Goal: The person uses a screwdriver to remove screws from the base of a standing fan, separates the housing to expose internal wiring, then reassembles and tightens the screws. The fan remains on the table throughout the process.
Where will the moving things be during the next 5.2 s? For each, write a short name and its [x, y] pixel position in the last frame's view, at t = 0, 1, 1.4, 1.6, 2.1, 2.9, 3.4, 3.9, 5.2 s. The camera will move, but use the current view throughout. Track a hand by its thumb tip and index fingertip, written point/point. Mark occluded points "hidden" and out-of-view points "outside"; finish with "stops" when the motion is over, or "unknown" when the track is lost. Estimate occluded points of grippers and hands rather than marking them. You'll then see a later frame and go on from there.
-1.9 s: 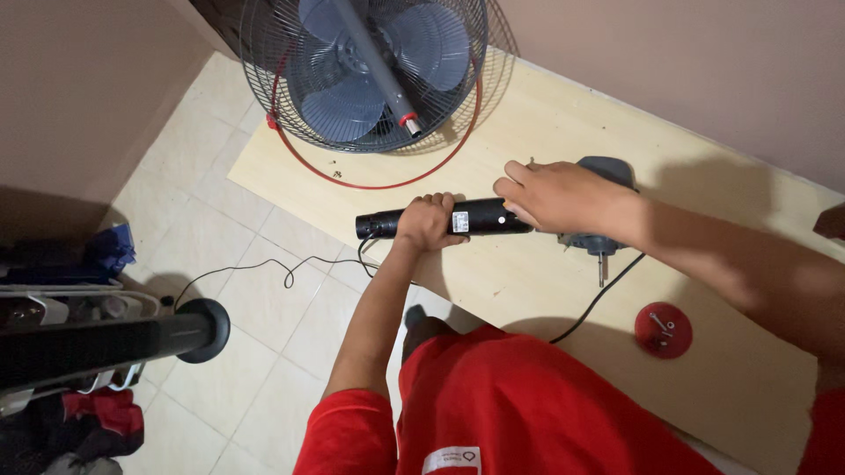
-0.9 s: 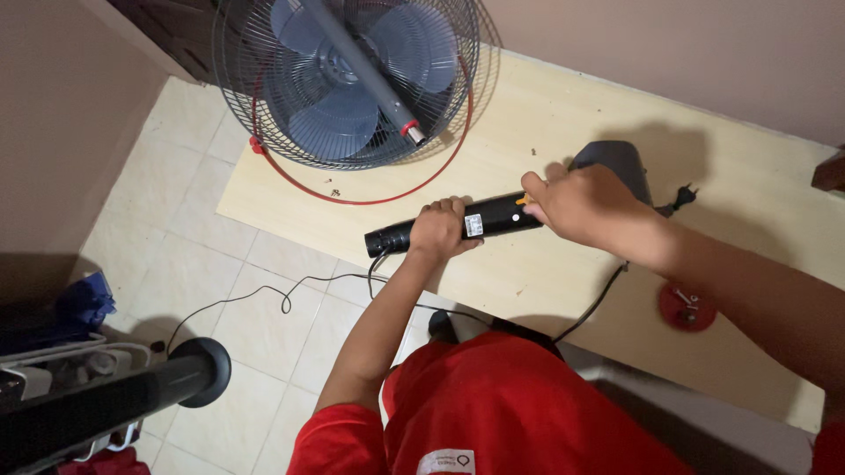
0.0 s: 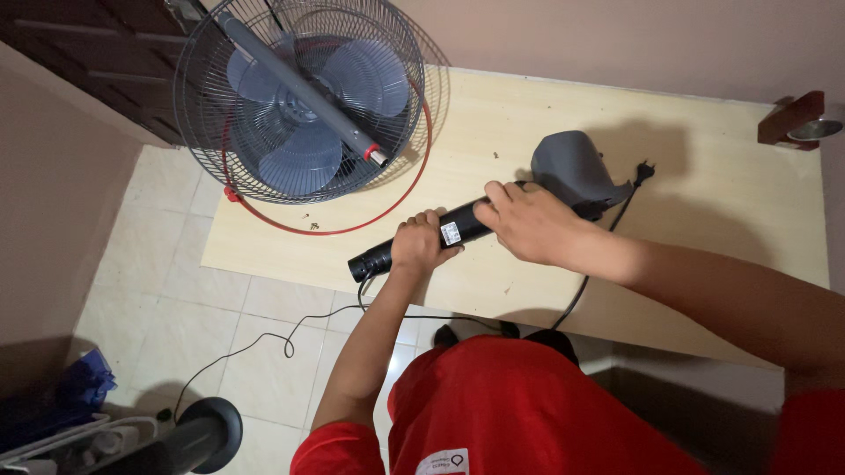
right hand: [499, 230]/[488, 211] [524, 213]/[502, 197] [494, 212]/[504, 199] [501, 206]/[503, 193] [506, 201]/[516, 187] [500, 216]/[517, 188] [499, 202]/[503, 189] [505, 202]/[506, 200] [499, 196]/[495, 195]

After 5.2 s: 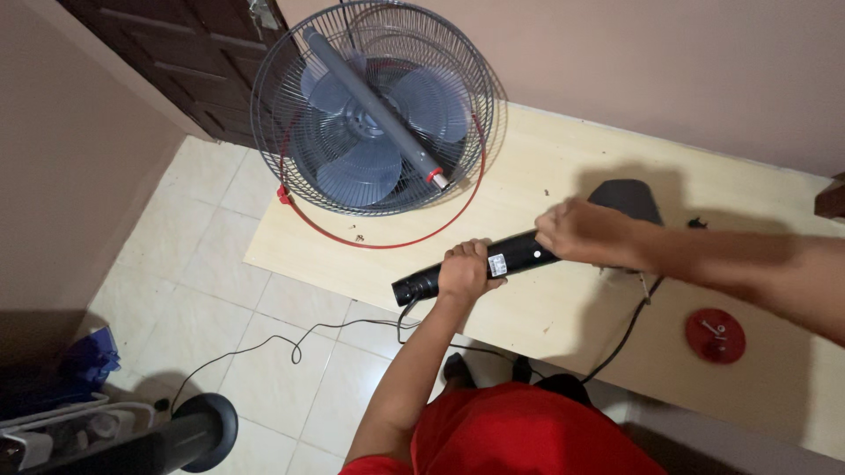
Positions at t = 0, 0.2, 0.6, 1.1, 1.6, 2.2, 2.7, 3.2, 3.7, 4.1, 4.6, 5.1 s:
yellow and white screwdriver: [542, 238] [541, 238] [554, 237] [559, 230] [556, 238] [554, 235] [543, 236] [544, 233] [554, 232] [541, 236] [544, 235] [551, 235]
right hand: [562, 235]/[559, 234] [556, 241]/[556, 235] [576, 248]/[570, 224] [561, 218]/[581, 225] [574, 242]/[586, 246] [573, 240]/[584, 242] [567, 243]/[567, 240] [565, 228]/[556, 224] [572, 240]/[576, 233] [569, 238]/[564, 233] [569, 241]/[552, 228] [560, 232]/[574, 229]

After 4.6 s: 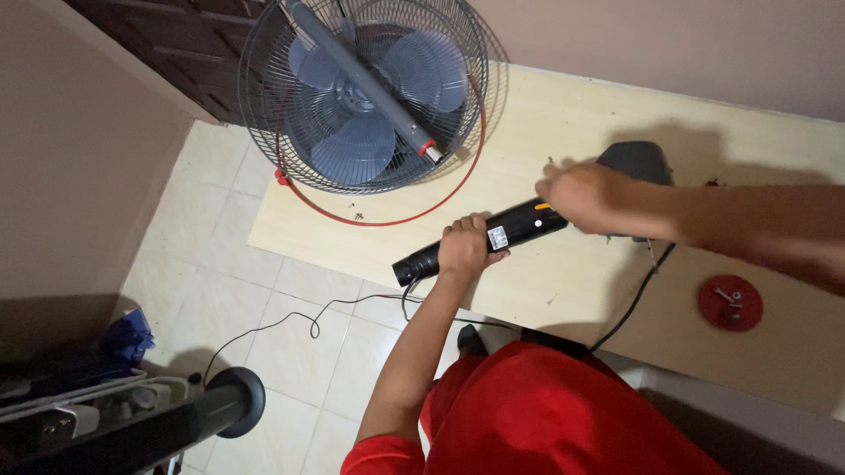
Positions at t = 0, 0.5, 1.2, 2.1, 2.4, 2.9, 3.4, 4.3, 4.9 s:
yellow and white screwdriver: [548, 205] [556, 204] [553, 202] [550, 203] [546, 205] [556, 205] [545, 204] [574, 196] [596, 263]
left hand: [505, 257]/[480, 216] [505, 258]/[477, 219] [505, 256]/[478, 215] [506, 256]/[478, 216] [506, 255]/[478, 214] [508, 256]/[479, 217] [507, 253]/[479, 213] [504, 250]/[478, 214] [471, 242]/[441, 216]
right hand: [574, 210]/[556, 196] [565, 201]/[581, 196] [566, 205]/[577, 195] [567, 207]/[577, 199] [575, 212]/[577, 207] [569, 203]/[582, 200] [571, 214]/[571, 206] [590, 203]/[606, 197] [611, 276]/[609, 283]

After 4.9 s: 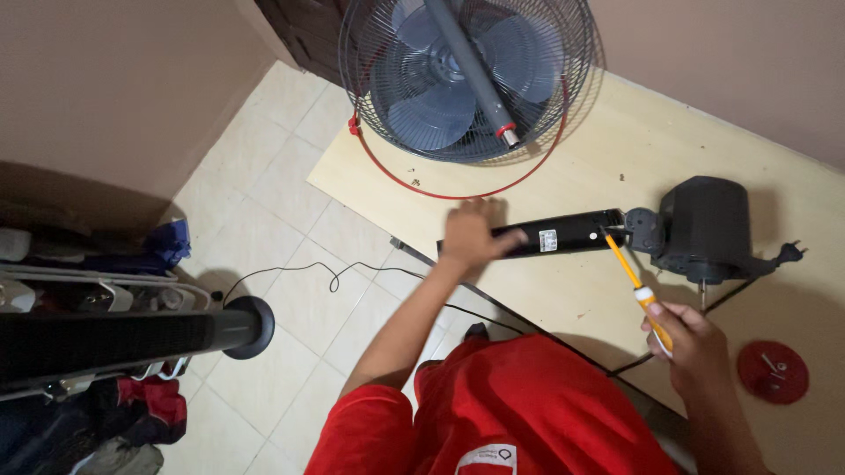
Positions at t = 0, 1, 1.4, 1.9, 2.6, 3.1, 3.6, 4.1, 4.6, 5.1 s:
yellow and white screwdriver: [642, 292] [610, 303] [590, 309] [565, 311] [586, 314] [590, 321] [560, 308] [529, 283] [492, 269] [471, 275]
small metal screw: hidden hidden [430, 203] [515, 259] [529, 261] [532, 267] [512, 249] [468, 253] [444, 253] hidden
left hand: [518, 240]/[495, 207] [403, 170]/[402, 173] [426, 203]/[423, 202] [503, 253]/[501, 243] [522, 256]/[521, 249] [524, 264]/[524, 252] [513, 264]/[511, 252] [435, 255]/[414, 247] [449, 258]/[440, 243] [451, 264]/[443, 246]
right hand: [656, 308]/[650, 315] [622, 317]/[615, 318] [603, 323]/[593, 321] [581, 328]/[575, 321] [600, 338]/[602, 322] [604, 347]/[608, 333] [580, 327]/[573, 320] [547, 301]/[548, 279] [508, 286]/[505, 266] [484, 297]/[487, 278]

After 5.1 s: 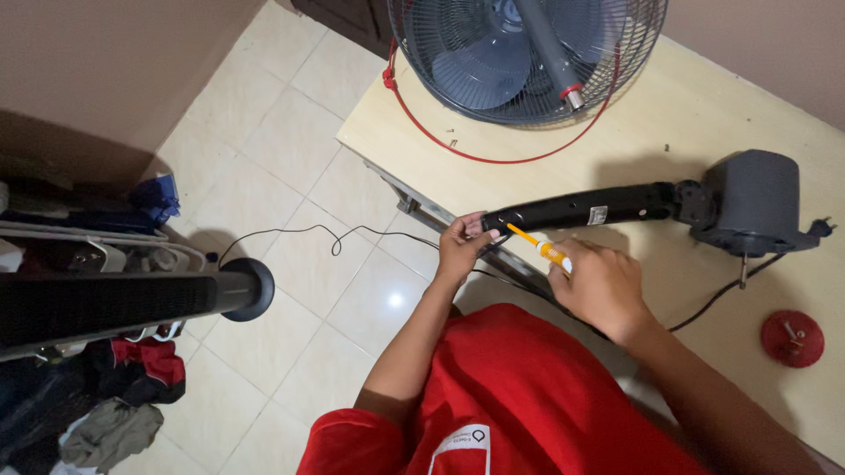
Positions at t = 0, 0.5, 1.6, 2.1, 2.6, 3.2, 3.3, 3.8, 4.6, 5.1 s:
yellow and white screwdriver: [539, 244] [529, 253] [529, 269] [537, 265] [532, 264] [530, 263] [527, 264] [543, 256] [523, 249] [527, 245]
right hand: [555, 267]/[555, 248] [539, 278]/[546, 259] [547, 298]/[552, 289] [544, 298]/[550, 293] [542, 296]/[539, 295] [537, 292]/[533, 285] [540, 289]/[531, 286] [547, 285]/[571, 267] [530, 277]/[550, 264] [530, 267]/[547, 253]

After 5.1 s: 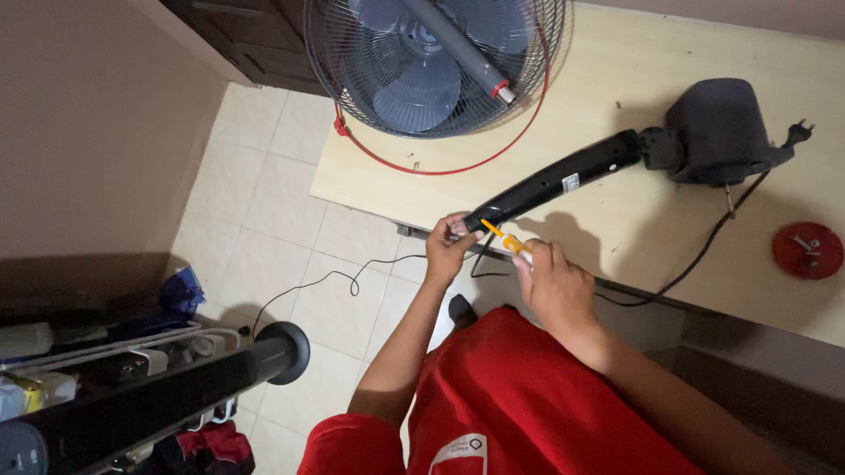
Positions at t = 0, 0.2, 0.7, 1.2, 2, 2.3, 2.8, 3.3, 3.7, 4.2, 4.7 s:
yellow and white screwdriver: [508, 241] [514, 238] [506, 243] [506, 242] [507, 239] [499, 234] [497, 231] [492, 231] [496, 221] [491, 227] [493, 228]
right hand: [517, 262]/[529, 244] [524, 265]/[536, 244] [523, 283]/[507, 263] [526, 282]/[509, 264] [516, 273]/[521, 237] [511, 264]/[513, 237] [512, 258]/[514, 238] [508, 262]/[507, 236] [501, 235]/[522, 219] [497, 243]/[511, 240] [510, 250]/[510, 238]

